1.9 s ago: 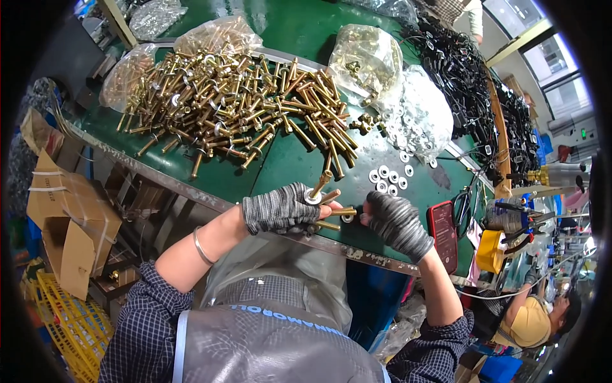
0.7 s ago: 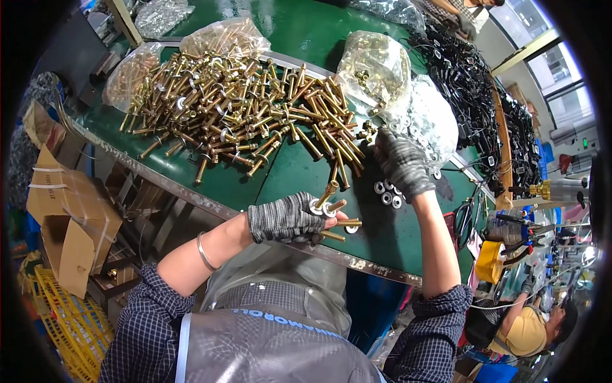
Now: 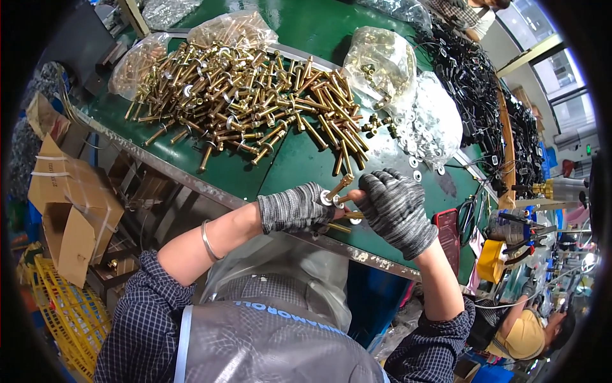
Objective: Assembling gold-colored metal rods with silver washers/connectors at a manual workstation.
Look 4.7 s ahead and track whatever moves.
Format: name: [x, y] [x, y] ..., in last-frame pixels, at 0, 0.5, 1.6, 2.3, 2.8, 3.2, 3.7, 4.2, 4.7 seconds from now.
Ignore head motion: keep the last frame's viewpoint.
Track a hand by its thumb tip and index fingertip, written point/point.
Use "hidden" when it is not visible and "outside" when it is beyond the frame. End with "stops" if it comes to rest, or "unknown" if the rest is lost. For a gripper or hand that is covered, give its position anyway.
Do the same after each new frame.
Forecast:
bunch of gold bolts: [337, 206] [339, 200] [333, 199] [333, 188] [337, 192] [338, 195] [332, 194] [330, 186] [332, 168]
silver washer: [338, 201] [334, 195] [331, 194] [327, 183] [331, 186] [332, 190] [326, 189] hidden hidden
small gold nut: [358, 183] [354, 184] [350, 185] [343, 168] [349, 174] [351, 181] [346, 178] hidden hidden
left hand: [337, 221]/[347, 206] [342, 210]/[344, 209] [341, 205]/[344, 201] [342, 193]/[341, 204] [343, 197]/[339, 207] [343, 202]/[340, 208] [333, 203]/[338, 199] [330, 196]/[327, 189] [332, 182]/[321, 186]
right hand: [358, 194]/[364, 186] [400, 176]/[405, 169] [353, 195]/[356, 192] [383, 123]/[384, 120] [361, 191]/[361, 181] [359, 195]/[366, 187] [355, 196]/[361, 184] [387, 185]/[393, 175] [357, 195]/[354, 186]

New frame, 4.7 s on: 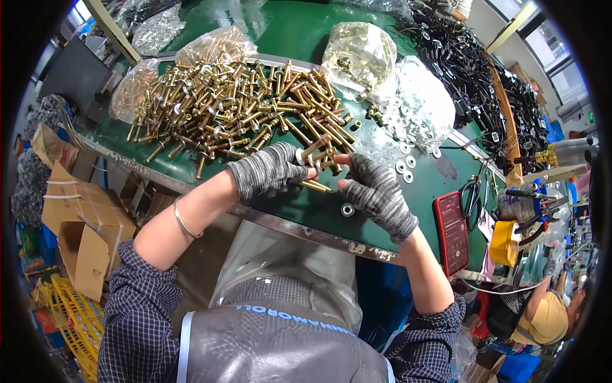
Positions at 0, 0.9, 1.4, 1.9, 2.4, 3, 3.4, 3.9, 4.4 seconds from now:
bunch of gold bolts: [316, 163] [309, 196] [290, 177] [296, 176] [313, 182] stops
silver washer: [347, 210] [347, 210] [347, 210] [345, 207] [342, 187] [321, 184] [324, 184] [321, 188] [323, 193]
silver washer: hidden [305, 196] [287, 174] [292, 168] [308, 175] [305, 172] [310, 171] [309, 173] [311, 176]
small gold nut: hidden [329, 189] [302, 159] [302, 151] [318, 157] [314, 152] [319, 151] [320, 153] [322, 158]
small gold nut: hidden hidden [362, 188] [362, 188] [362, 188] [362, 188] [351, 181] [348, 188] hidden
left hand: [317, 176]/[309, 181] [315, 204]/[301, 215] [295, 184]/[297, 193] [303, 179]/[308, 177] [323, 191]/[324, 188] [315, 184]/[321, 183] [320, 185]/[323, 185] [320, 185]/[324, 188] [323, 191]/[324, 192]
right hand: [342, 185]/[339, 177] [309, 204]/[316, 195] [474, 215]/[476, 210] [356, 222]/[354, 203] [349, 182]/[347, 194] [377, 190]/[383, 179] [355, 187]/[355, 175] [348, 188]/[348, 179] [344, 191]/[356, 189]

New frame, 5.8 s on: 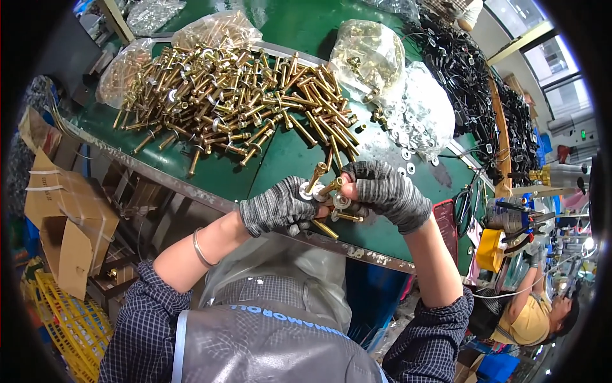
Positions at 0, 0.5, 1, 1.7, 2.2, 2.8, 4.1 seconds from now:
bunch of gold bolts: [328, 199] [329, 195] [328, 190] [332, 197] [325, 179] [316, 173] [319, 173]
silver washer: [336, 214] [337, 209] [339, 203] [340, 212] [334, 185] [330, 177] [331, 176]
silver washer: [320, 193] [321, 188] [322, 185] [326, 193] [314, 173] [306, 169] [307, 167]
silver washer: [341, 201] [333, 195] [333, 189] [329, 181] [326, 174] [319, 169] [320, 167]
silver washer: hidden hidden hidden hidden [388, 180] [348, 191] [329, 193]
small gold nut: [339, 182] [340, 175] [340, 171] [347, 183] [323, 152] [311, 147] [313, 146]
small gold nut: [359, 219] [360, 211] [361, 205] [359, 191] [358, 181] [351, 169] [352, 169]
small gold nut: hidden hidden [359, 176] [360, 195] [337, 160] [326, 153] [328, 148]
small gold nut: hidden hidden hidden hidden [382, 189] hidden [357, 191]
left hand: [328, 208]/[331, 206] [326, 204]/[325, 210] [332, 198]/[331, 202] [340, 206]/[332, 211] [324, 192]/[327, 188] [319, 190]/[326, 183] [324, 186]/[328, 184]
right hand: [345, 188]/[342, 192] [371, 132]/[377, 127] [361, 180]/[364, 166] [353, 193]/[365, 185] [385, 191]/[391, 184] [350, 182]/[342, 191] [358, 195]/[359, 186]

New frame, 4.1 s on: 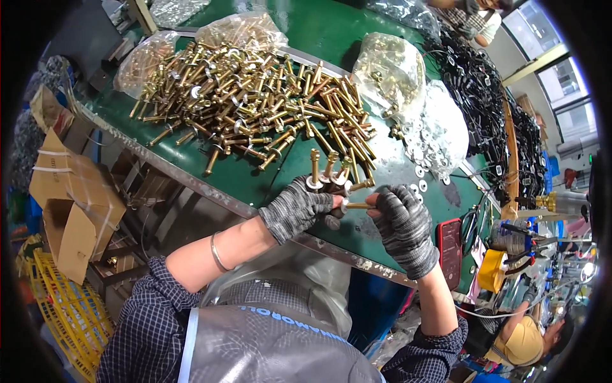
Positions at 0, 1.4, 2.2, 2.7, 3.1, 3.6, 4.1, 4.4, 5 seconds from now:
bunch of gold bolts: [337, 184] [333, 182] [338, 186] [207, 55] [203, 56] hidden hidden hidden hidden
bunch of gold bolts: hidden hidden hidden [353, 164] [353, 164] [323, 142] [290, 178] [293, 177] [297, 178]
left hand: [340, 198]/[344, 196] [339, 197]/[345, 193] [343, 198]/[346, 198] [221, 76]/[224, 59] [203, 87]/[220, 54] [282, 192]/[292, 181] [305, 180]/[319, 186] [309, 175]/[321, 184] [309, 181]/[322, 187]
right hand: [373, 209]/[375, 201] [362, 211]/[373, 205] [365, 216]/[381, 207] [376, 186]/[385, 184] [355, 165]/[363, 160] [320, 160]/[332, 161] [335, 178]/[336, 171] [387, 163]/[387, 154] [358, 172]/[362, 159]

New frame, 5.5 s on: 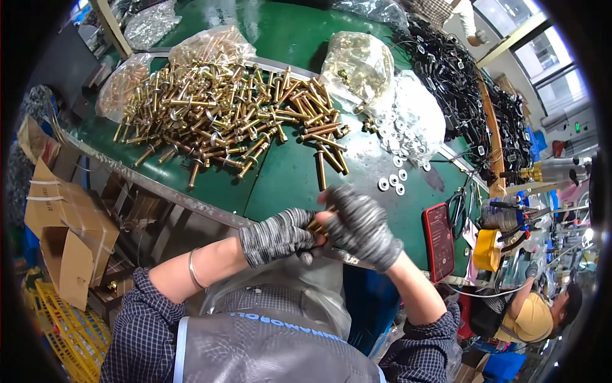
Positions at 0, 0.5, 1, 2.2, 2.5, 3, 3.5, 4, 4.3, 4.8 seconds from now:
bunch of gold bolts: [318, 223] [323, 211] [317, 208] [323, 219] [326, 224] [325, 211] [325, 213] [324, 215] [326, 217] [328, 219]
silver washer: hidden hidden hidden [327, 197] [319, 209] [310, 207] [311, 209] [310, 211] [312, 212] [315, 214]
left hand: [324, 239]/[329, 236] [323, 225]/[330, 220] [319, 220]/[333, 210] [314, 237]/[325, 225] [321, 227]/[328, 218] [326, 222]/[327, 231] [328, 223]/[326, 232] [328, 227]/[321, 236] stops
right hand: [327, 211]/[332, 200] [375, 146]/[387, 129] [383, 171]/[389, 150] [324, 188]/[322, 191] [318, 204]/[316, 200] [374, 127]/[377, 124] [333, 194]/[328, 183] [333, 199]/[328, 188] [328, 207]/[333, 191] [327, 206]/[344, 196]

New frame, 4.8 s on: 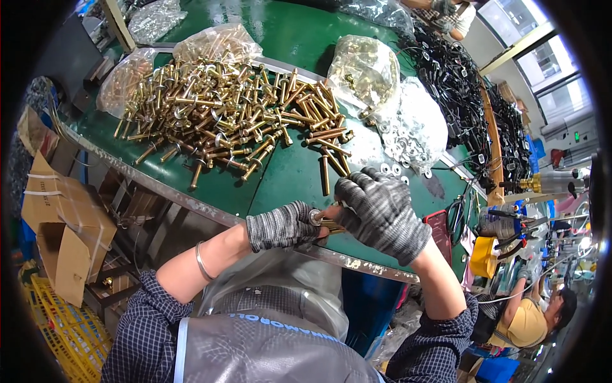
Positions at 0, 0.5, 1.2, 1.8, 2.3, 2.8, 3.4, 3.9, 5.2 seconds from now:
bunch of gold bolts: [329, 222] [326, 213] [326, 211] [315, 216] [305, 220] [305, 209] [305, 211] [322, 215] [325, 210]
silver washer: [316, 217] [310, 208] [310, 206] [299, 210] [290, 214] [290, 201] [291, 206] [307, 210] [309, 206]
silver washer: hidden [385, 168] [342, 198] [319, 210] [302, 217] [301, 205] [302, 211] hidden [319, 210]
small gold nut: [329, 192] [328, 189] [326, 185] [309, 188] [294, 191] [293, 177] [294, 181] [316, 184] [322, 184]
left hand: [331, 232]/[321, 241] [328, 225]/[325, 234] [329, 220]/[321, 235] [314, 224]/[319, 224] [313, 225]/[315, 219] [314, 215]/[316, 211] [312, 220]/[314, 216] [314, 237]/[320, 231] [327, 218]/[326, 226]
right hand: [329, 210]/[346, 200] [383, 169]/[387, 161] [345, 197]/[345, 191] [384, 241]/[363, 183] [450, 179]/[448, 135] [427, 192]/[431, 165] [436, 222]/[443, 201] [397, 199]/[403, 174] [369, 189]/[371, 178]

